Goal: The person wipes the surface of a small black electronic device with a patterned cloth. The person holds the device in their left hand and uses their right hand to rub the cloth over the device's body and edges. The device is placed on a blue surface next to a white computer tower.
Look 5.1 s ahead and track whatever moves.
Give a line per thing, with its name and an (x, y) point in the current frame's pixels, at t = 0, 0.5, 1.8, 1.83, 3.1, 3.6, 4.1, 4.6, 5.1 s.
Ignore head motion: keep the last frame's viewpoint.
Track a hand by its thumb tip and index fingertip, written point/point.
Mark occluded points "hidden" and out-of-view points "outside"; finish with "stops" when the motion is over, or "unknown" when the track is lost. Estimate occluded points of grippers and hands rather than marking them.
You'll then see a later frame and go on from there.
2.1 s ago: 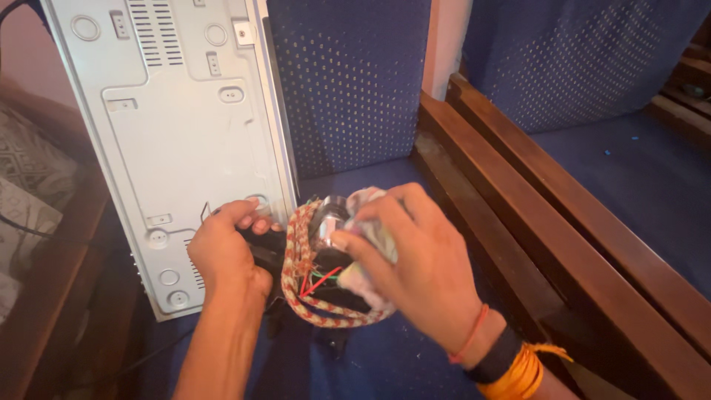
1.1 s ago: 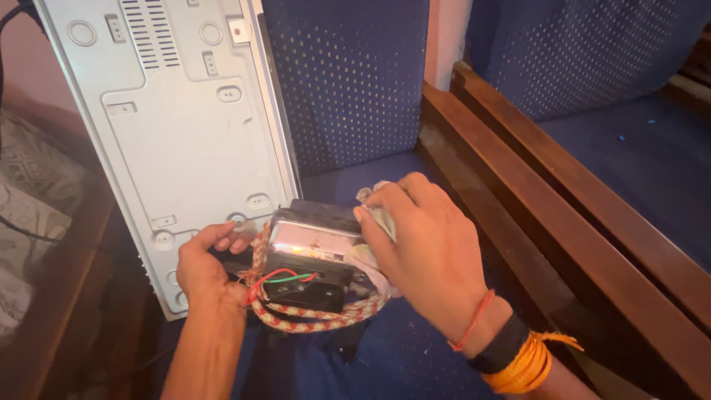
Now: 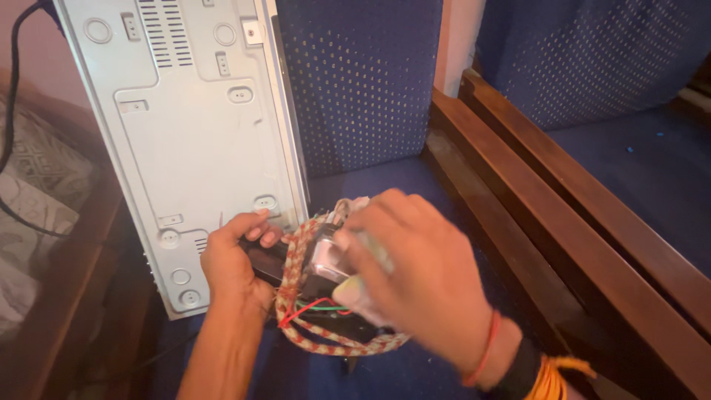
black and chrome device with braided cord: (320, 278) (339, 274) (394, 283) (399, 284) (381, 280) (380, 279) (388, 267) (382, 267) (374, 270)
multicolored patterned cloth: (362, 258) (382, 249) (375, 209) (372, 212) (324, 251) (320, 252) stops
left hand: (259, 211)/(243, 223) (265, 209)/(252, 220) (359, 221)/(354, 165) (371, 222)/(362, 170) (308, 225)/(323, 221) (303, 229)/(316, 223) (294, 227)/(310, 219) (292, 222)/(309, 216) (299, 226)/(316, 219)
right hand: (350, 245)/(358, 232) (372, 220)/(375, 204) (393, 220)/(386, 175) (401, 216)/(385, 174) (321, 221)/(342, 222) (320, 212)/(347, 228) (352, 190)/(368, 207) (342, 189)/(352, 191) (331, 199)/(355, 221)

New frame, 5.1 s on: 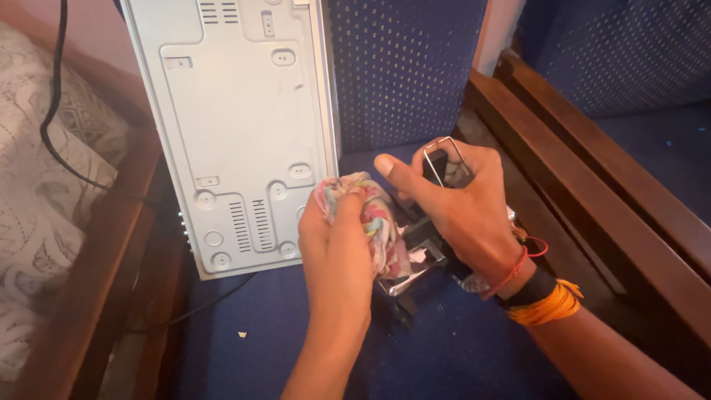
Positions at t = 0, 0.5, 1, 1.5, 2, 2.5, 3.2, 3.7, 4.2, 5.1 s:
black and chrome device with braided cord: (427, 241) (427, 245) (438, 250) (430, 246) (418, 212) (432, 237) (432, 237) (441, 242) (430, 242) (430, 245)
multicolored patterned cloth: (367, 220) (377, 223) (402, 216) (392, 215) (418, 247) (391, 224) (398, 230) (424, 249) (391, 228) (408, 231)
left hand: (350, 194)/(366, 188) (365, 193)/(376, 193) (413, 248)/(381, 200) (396, 240)/(376, 211) (433, 270)/(422, 245) (407, 231)/(380, 238) (405, 231)/(384, 233) (434, 263)/(407, 248) (402, 230)/(373, 227) (411, 240)/(386, 231)
right hand: (386, 167)/(409, 191) (385, 161)/(416, 193) (385, 152)/(410, 190) (385, 153)/(412, 191) (390, 145)/(420, 179) (389, 145)/(418, 182) (385, 146)/(417, 182) (385, 146)/(417, 182) (383, 154)/(414, 190) (381, 160)/(413, 189)

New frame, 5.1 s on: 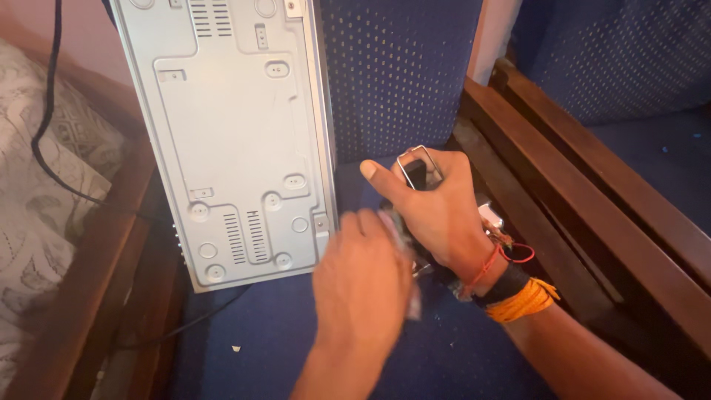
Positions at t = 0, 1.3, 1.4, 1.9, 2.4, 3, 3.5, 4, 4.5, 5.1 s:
multicolored patterned cloth: (398, 238) (382, 220) (372, 216) (377, 220) (372, 217) (378, 224) (390, 233) (376, 226) stops
left hand: (402, 247)/(377, 238) (393, 276)/(381, 217) (378, 259)/(364, 210) (394, 270)/(380, 220) (382, 245)/(384, 204) (378, 245)/(373, 214) (391, 262)/(382, 217) (377, 257)/(367, 220) (382, 245)/(365, 209) (376, 254)/(366, 212)

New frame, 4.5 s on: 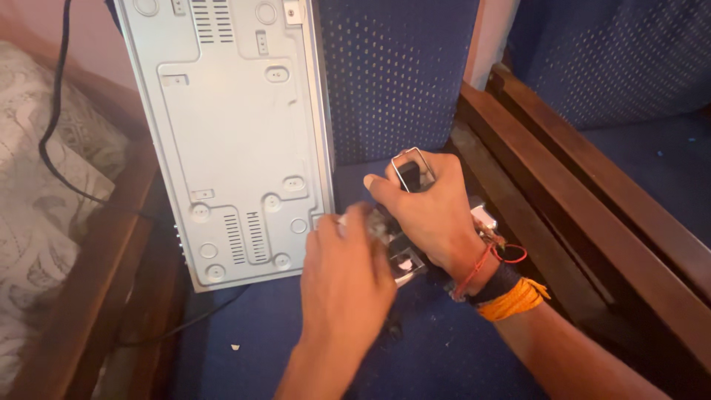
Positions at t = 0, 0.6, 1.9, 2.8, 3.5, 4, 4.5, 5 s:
multicolored patterned cloth: (375, 227) (375, 224) (372, 230) (389, 238) (376, 231) (383, 234) (377, 227) (391, 238)
left hand: (378, 246)/(362, 211) (373, 255)/(363, 214) (372, 250)/(356, 224) (387, 271)/(372, 230) (377, 258)/(361, 229) (388, 267)/(368, 224) (375, 261)/(358, 230) (396, 283)/(374, 231)
right hand: (370, 181)/(397, 200) (370, 181)/(397, 199) (367, 199)/(395, 202) (367, 195)/(391, 198) stops

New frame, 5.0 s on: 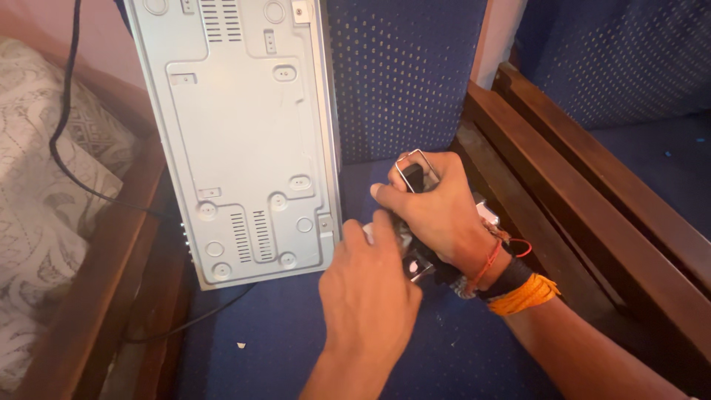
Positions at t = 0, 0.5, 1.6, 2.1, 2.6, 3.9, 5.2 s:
multicolored patterned cloth: (400, 237) (388, 228) (379, 227) (382, 228) (402, 238) (402, 255) (402, 253)
left hand: (405, 281)/(383, 229) (394, 263)/(374, 211) (385, 251)/(364, 222) (388, 266)/(368, 221) (408, 282)/(383, 217) (399, 300)/(381, 244) (397, 293)/(381, 248)

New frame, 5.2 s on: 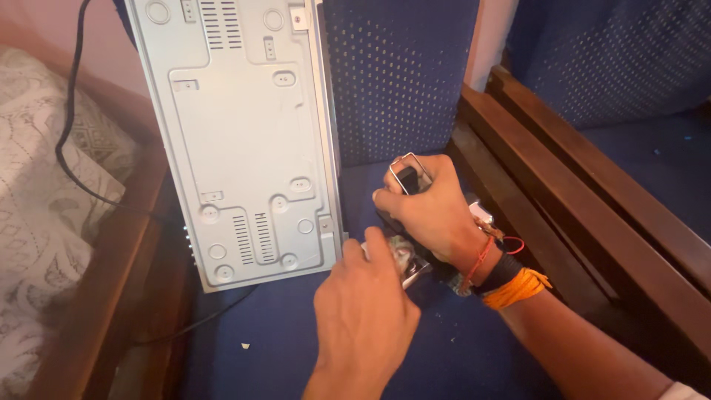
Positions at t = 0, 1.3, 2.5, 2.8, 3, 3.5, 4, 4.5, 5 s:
multicolored patterned cloth: (400, 253) (390, 243) (387, 240) (391, 240) (390, 241) (392, 241) (392, 241) (387, 238) (376, 234)
left hand: (395, 293)/(379, 250) (389, 266)/(366, 247) (386, 262)/(365, 236) (390, 266)/(369, 237) (390, 268)/(369, 238) (391, 268)/(372, 239) (395, 276)/(373, 239) (388, 272)/(366, 231) (376, 257)/(356, 232)
right hand: (377, 196)/(398, 201) (378, 198)/(396, 204) (394, 145)/(377, 166) (403, 137)/(376, 165) (393, 149)/(374, 181) (405, 132)/(393, 194) (393, 138)/(395, 196) (396, 136)/(368, 174) (431, 116)/(394, 187)

